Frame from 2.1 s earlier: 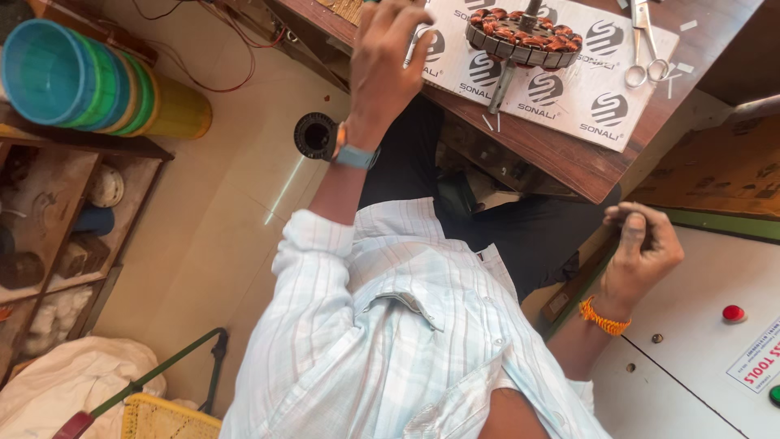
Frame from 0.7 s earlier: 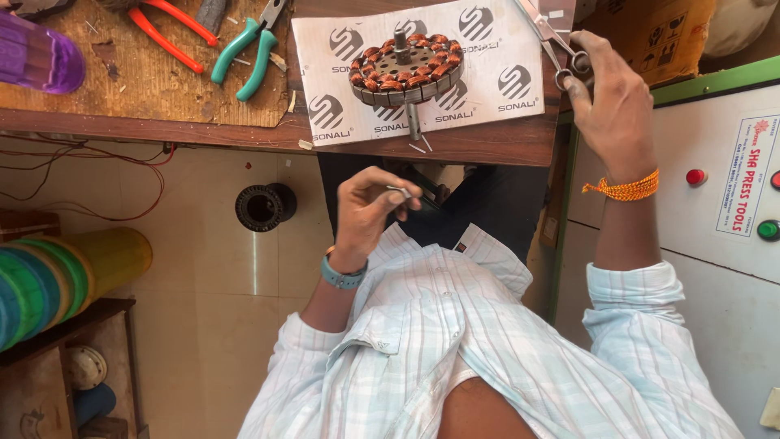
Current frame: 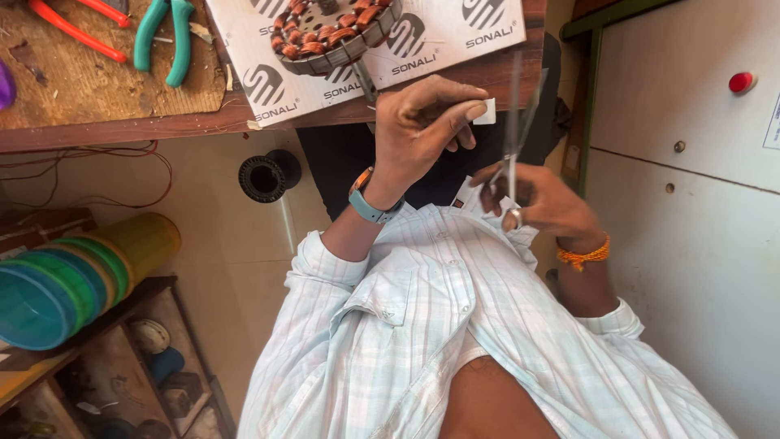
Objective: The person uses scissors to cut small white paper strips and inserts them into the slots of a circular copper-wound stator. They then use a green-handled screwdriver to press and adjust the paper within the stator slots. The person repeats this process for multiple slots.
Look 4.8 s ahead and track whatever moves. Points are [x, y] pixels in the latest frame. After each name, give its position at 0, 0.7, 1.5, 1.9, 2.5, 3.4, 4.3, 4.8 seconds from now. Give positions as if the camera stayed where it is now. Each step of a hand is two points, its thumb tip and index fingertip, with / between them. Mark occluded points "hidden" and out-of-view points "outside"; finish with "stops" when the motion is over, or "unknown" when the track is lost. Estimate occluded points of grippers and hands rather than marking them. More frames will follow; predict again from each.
steel scissors: [512, 140] [490, 159] [561, 136] [590, 118] [524, 149] [497, 160] [493, 152] [643, 102]
small white paper strip: [484, 111] [481, 115] [469, 93] [487, 135] [482, 154] [496, 104] [486, 107] [483, 85]
left hand: [479, 108]/[481, 97] [476, 105]/[475, 106] [458, 78]/[468, 72] [488, 139]/[490, 99] [477, 152]/[479, 140] [492, 96]/[495, 89] [482, 96]/[482, 96] [461, 90]/[466, 88]
right hand: [501, 226]/[478, 184] [487, 239]/[463, 194] [510, 215]/[491, 182] [506, 146]/[518, 101] [487, 150]/[486, 128] [488, 239]/[468, 188] [491, 223]/[477, 195] [532, 141]/[547, 87]

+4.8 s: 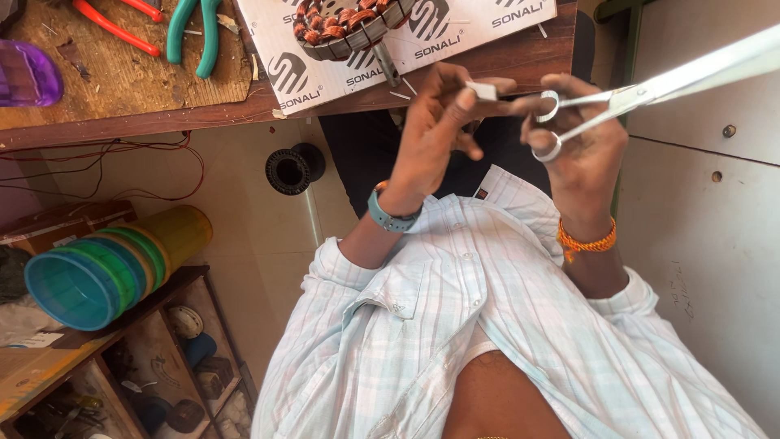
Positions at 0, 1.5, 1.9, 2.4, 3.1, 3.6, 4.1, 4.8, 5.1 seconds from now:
steel scissors: [640, 95] [484, 150] [480, 150] [569, 54] outside stops
small white paper strip: [483, 91] [471, 101] [461, 103] [454, 110] [452, 135] [453, 127] [466, 116] [462, 126] [453, 126]
left hand: [461, 98]/[467, 95] [464, 96]/[466, 93] [455, 96]/[458, 94] [441, 115]/[449, 98] [451, 141]/[453, 132] [446, 133]/[450, 124] [459, 125]/[459, 114] [454, 129]/[453, 123] [454, 135]/[452, 123]
right hand: [532, 141]/[544, 88] [485, 221]/[476, 187] [490, 215]/[479, 193] [543, 124]/[543, 81] [448, 148]/[454, 128] [460, 134]/[470, 98] [468, 119]/[463, 107] [463, 128]/[474, 117] [460, 127]/[468, 122]

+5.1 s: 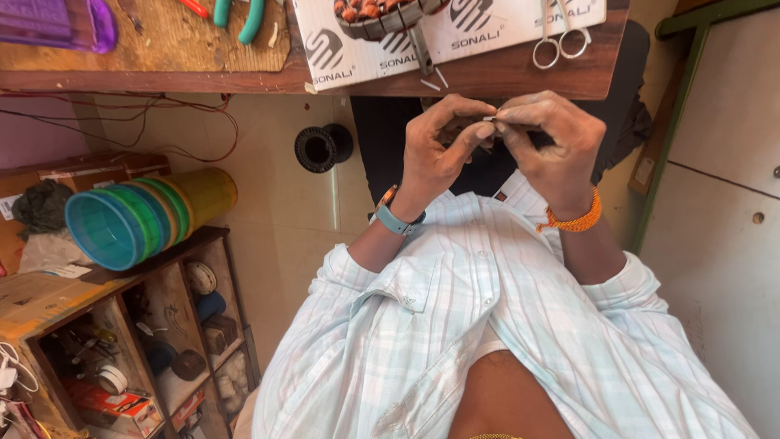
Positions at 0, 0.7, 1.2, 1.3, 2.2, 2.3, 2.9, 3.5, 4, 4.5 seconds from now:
small white paper strip: [489, 118] [491, 108] [503, 95] [505, 91] [519, 87] [526, 78] [488, 112] [471, 139] [475, 116] [473, 93]
left hand: [488, 127]/[488, 115] [484, 110]/[484, 103] [494, 97]/[493, 93] [495, 96]/[495, 89] [513, 95]/[512, 72] [514, 91]/[511, 76] [482, 111]/[484, 106] [466, 141]/[466, 136] [470, 118]/[466, 119] [457, 99]/[464, 96]
right hand: [496, 121]/[505, 116] [490, 109]/[506, 102] [508, 95]/[513, 83] [509, 93]/[514, 79] [522, 83]/[538, 55] [530, 75]/[549, 52] [489, 111]/[497, 105] [470, 144]/[483, 134] [480, 117]/[480, 110] [492, 108]/[473, 82]

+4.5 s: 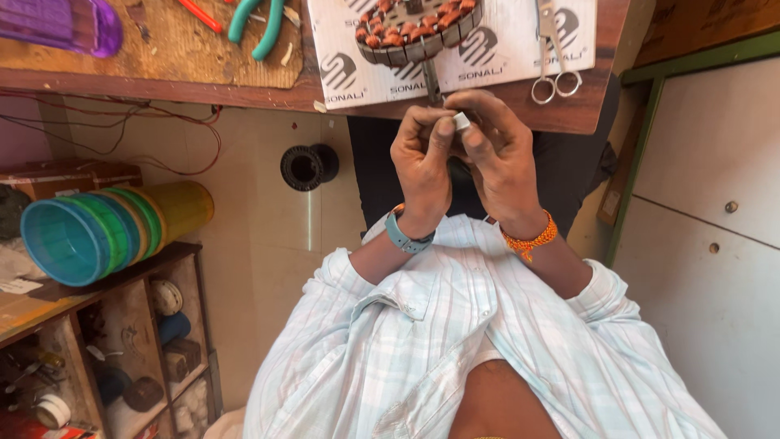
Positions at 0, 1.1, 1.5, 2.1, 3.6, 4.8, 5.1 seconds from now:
copper-wound stator: [417, 24] [417, 24] [417, 24] [422, 30] [374, 5] [379, 6] [374, 12]
small white paper strip: [461, 122] [466, 152] [468, 160] [525, 123] [423, 57] [430, 63] [422, 55]
left hand: [445, 127]/[451, 125] [460, 163]/[466, 134] [462, 165]/[458, 158] [417, 82]/[436, 25] [411, 32]/outside [403, 37]/outside [408, 26]/outside
right hand: [478, 135]/[461, 112] [478, 147]/[476, 145] [474, 153]/[473, 155] [534, 128]/[527, 107] [421, 48]/[427, 51] [430, 62]/[442, 50] [427, 52]/[438, 43]

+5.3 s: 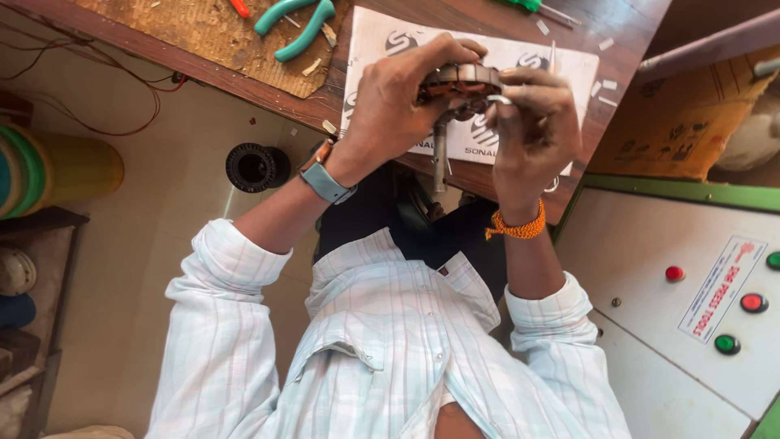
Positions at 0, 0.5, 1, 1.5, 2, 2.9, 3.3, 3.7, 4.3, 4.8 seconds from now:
small white paper strip: [498, 99] [481, 88] [476, 89] [480, 85] [461, 83] [454, 95] [458, 87] [460, 87] [455, 85] [449, 80]
left hand: [467, 94]/[473, 56] [465, 97]/[472, 62] [457, 97]/[474, 61] [460, 91]/[474, 56] [468, 89]/[466, 54] [448, 106]/[458, 56] [453, 96]/[461, 57] [449, 97]/[451, 33] [450, 91]/[454, 58] [454, 88]/[449, 65]
right hand: [498, 97]/[509, 93] [489, 87]/[494, 84] [479, 88]/[489, 85] [489, 85]/[492, 80] [476, 88]/[475, 79] [468, 91]/[470, 88] [468, 85]/[475, 86] [473, 81]/[478, 79] [462, 87]/[464, 77] [457, 89]/[452, 77]

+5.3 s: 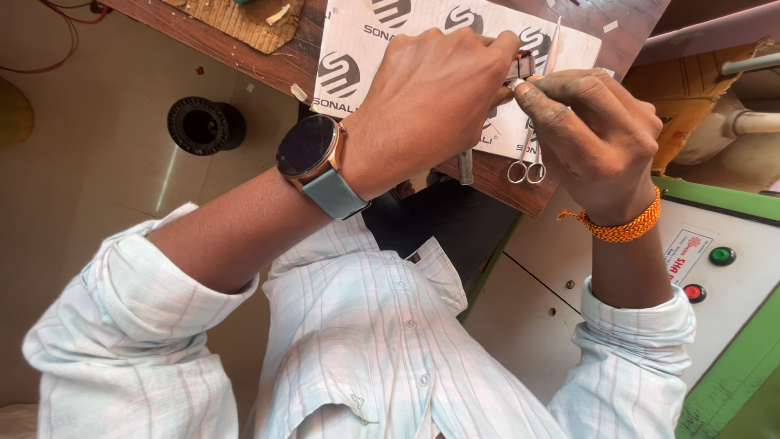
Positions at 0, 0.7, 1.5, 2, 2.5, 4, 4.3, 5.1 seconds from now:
copper-wound stator: [512, 67] [514, 72] [509, 99] [504, 110] [500, 103] [487, 89] [489, 87] [537, 90]
small white paper strip: [516, 84] [510, 89] [527, 123] [511, 139] [511, 141] hidden hidden hidden
left hand: [486, 92]/[486, 65] [491, 91]/[483, 67] [516, 132]/[534, 61] [513, 142]/[491, 88] [509, 144]/[487, 91] [508, 138]/[485, 96] [508, 131]/[487, 91] [543, 111]/[553, 72]
right hand: [527, 99]/[522, 84] [520, 99]/[518, 92] [514, 136]/[549, 81] [506, 150]/[533, 89] [508, 144]/[532, 95] [509, 121]/[526, 92] [510, 117]/[522, 79] [524, 96]/[568, 59]

